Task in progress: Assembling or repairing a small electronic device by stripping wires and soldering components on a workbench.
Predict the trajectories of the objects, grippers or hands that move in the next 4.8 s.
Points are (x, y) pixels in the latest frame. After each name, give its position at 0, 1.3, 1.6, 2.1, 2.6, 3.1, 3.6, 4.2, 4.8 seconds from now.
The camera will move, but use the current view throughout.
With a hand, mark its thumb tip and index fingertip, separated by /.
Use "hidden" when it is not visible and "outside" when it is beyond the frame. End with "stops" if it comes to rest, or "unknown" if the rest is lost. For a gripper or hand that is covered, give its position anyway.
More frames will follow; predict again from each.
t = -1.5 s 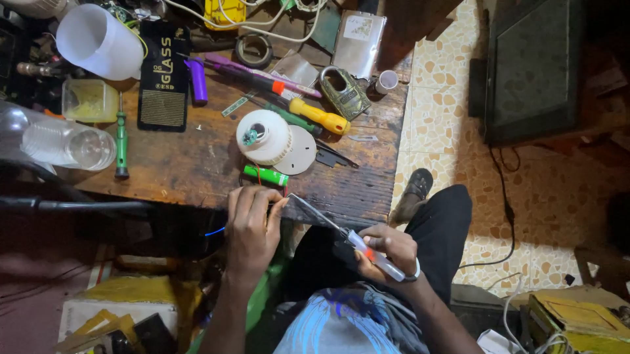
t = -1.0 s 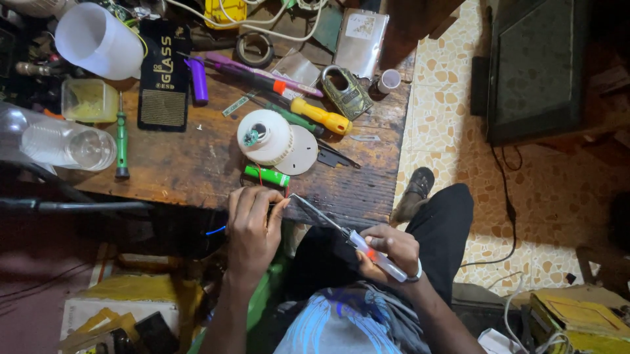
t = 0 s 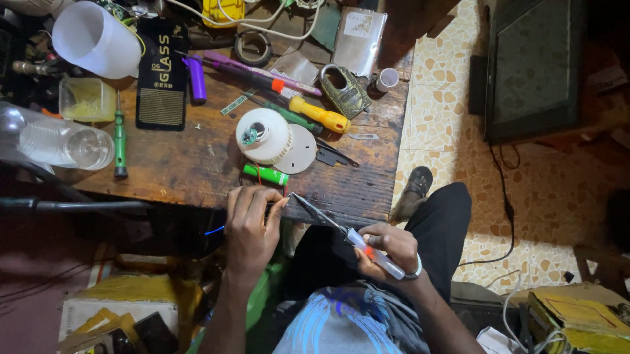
soldering iron with white handle: (362, 245) hidden outside outside outside hidden hidden hidden hidden
left hand: (287, 196)/(279, 200) (280, 212)/(284, 209) (283, 213)/(284, 209) (287, 206)/(285, 206) (293, 207)/(289, 204) (293, 205)/(291, 209) (290, 206)/(289, 205) stops
right hand: (355, 249)/(364, 243) outside outside (309, 180)/(309, 164) (299, 210)/(300, 204) (301, 211)/(303, 207) (300, 213)/(298, 210) (292, 211)/(293, 211) (300, 207)/(299, 202)

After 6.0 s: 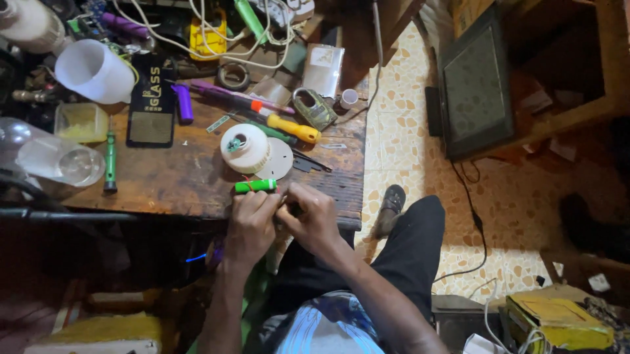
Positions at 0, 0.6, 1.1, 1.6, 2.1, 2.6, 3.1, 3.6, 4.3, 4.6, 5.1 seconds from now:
left hand: (276, 200)/(281, 205) (274, 201)/(275, 202) (276, 199)/(276, 199) (274, 196)/(274, 197) (274, 198)/(277, 200) (263, 210)/(268, 215) (271, 205)/(277, 210) (279, 199)/(281, 201) (265, 206)/(269, 202) (267, 201)/(273, 204) (272, 203)/(275, 199)
right hand: (280, 206)/(289, 207) (290, 198)/(289, 198) (281, 203)/(276, 194) (284, 198)/(281, 192) (278, 206)/(280, 196) (281, 213)/(278, 196) (289, 203)/(278, 185) (286, 203)/(279, 194) (273, 209)/(273, 202) (284, 203)/(281, 199) (285, 200)/(285, 196)

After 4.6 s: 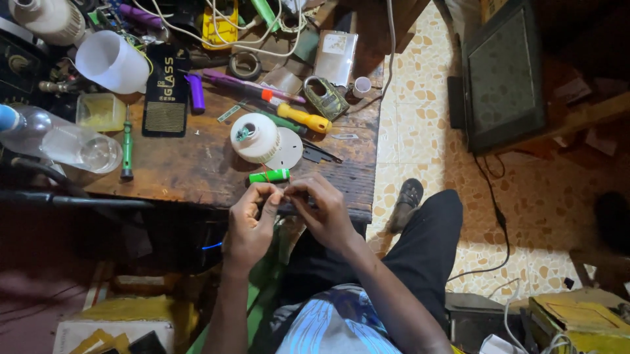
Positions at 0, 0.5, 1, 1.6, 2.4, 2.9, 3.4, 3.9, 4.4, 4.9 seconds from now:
left hand: (273, 193)/(279, 196) (279, 195)/(282, 191) (287, 189)/(291, 187) (296, 185)/(295, 185) (294, 184)/(296, 182) (289, 188)/(291, 186) (291, 184)/(293, 183) (289, 185)/(293, 184) (292, 184)/(294, 180) (292, 179)/(290, 167)
right hand: (290, 195)/(287, 192) (292, 192)/(291, 189) (295, 190)/(294, 187) (295, 186)/(295, 185) (300, 185)/(297, 183) (292, 193)/(291, 185) (293, 185)/(291, 184) (299, 188)/(296, 184) (306, 186)/(300, 184) (307, 180)/(308, 174)

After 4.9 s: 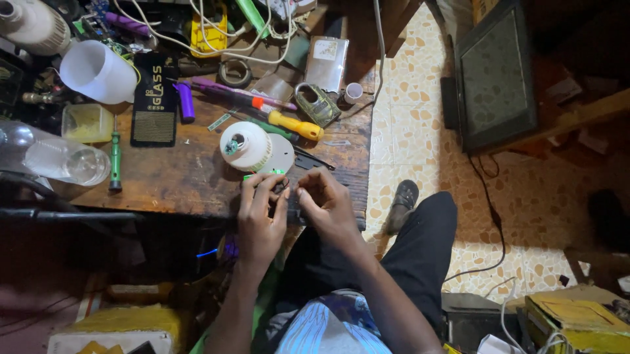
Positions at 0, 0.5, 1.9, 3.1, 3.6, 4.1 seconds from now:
left hand: (284, 188)/(281, 176) (286, 191)/(284, 182) (291, 196)/(287, 198) (292, 200)/(293, 198) stops
right hand: (300, 189)/(300, 183) (290, 187)/(287, 182) (296, 196)/(295, 192) stops

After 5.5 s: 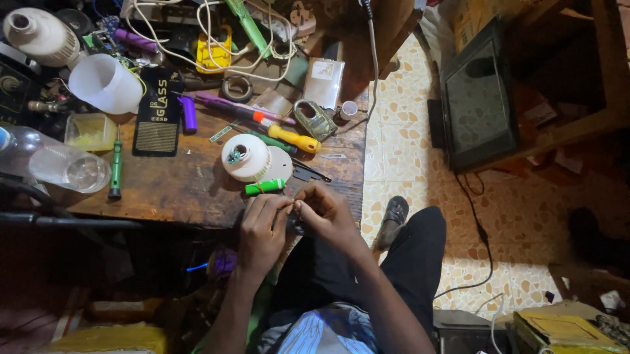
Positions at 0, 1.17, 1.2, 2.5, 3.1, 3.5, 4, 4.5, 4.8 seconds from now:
small metal razor blade: (333, 155) hidden hidden hidden (298, 200) (298, 200) (297, 202) (296, 204) (302, 205)
left hand: (289, 202)/(293, 203) (290, 209)/(292, 206) (290, 209)/(293, 205) (292, 204)/(292, 205) (294, 205)/(292, 207) (296, 218)/(296, 205) (292, 238)/(297, 207) (288, 237)/(296, 205) (296, 236)/(296, 205)
right hand: (298, 203)/(297, 200) (300, 205)/(302, 210) (300, 204)/(304, 210) (332, 206)/(329, 196) (307, 216)/(303, 208) (306, 216)/(306, 213) stops

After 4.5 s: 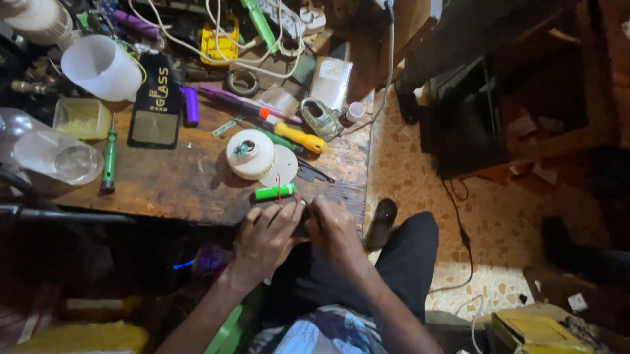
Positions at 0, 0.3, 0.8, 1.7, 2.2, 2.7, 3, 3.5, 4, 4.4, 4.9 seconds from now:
small metal razor blade: (304, 203) (308, 204) (308, 201) (309, 200) (307, 202) (308, 205) (305, 198) (344, 171) (336, 167) (339, 166) (342, 165)
left hand: (292, 236)/(302, 203) (301, 236)/(303, 204) (299, 236)/(302, 204) (302, 235)/(303, 205) (306, 236)/(303, 204) (296, 240)/(306, 204) (296, 240)/(305, 205) (305, 231)/(304, 205) (299, 213)/(296, 212) (296, 211)/(292, 212) (295, 215)/(298, 207)
right hand: (309, 218)/(314, 216) (310, 219)/(315, 215) (313, 217)/(313, 211) (313, 220)/(315, 215) (312, 218)/(313, 214) (308, 219)/(313, 216) (309, 219)/(315, 217) (347, 182)/(345, 173) (341, 175)/(338, 160) (340, 108)/(377, 64) (370, 1)/(372, 25)

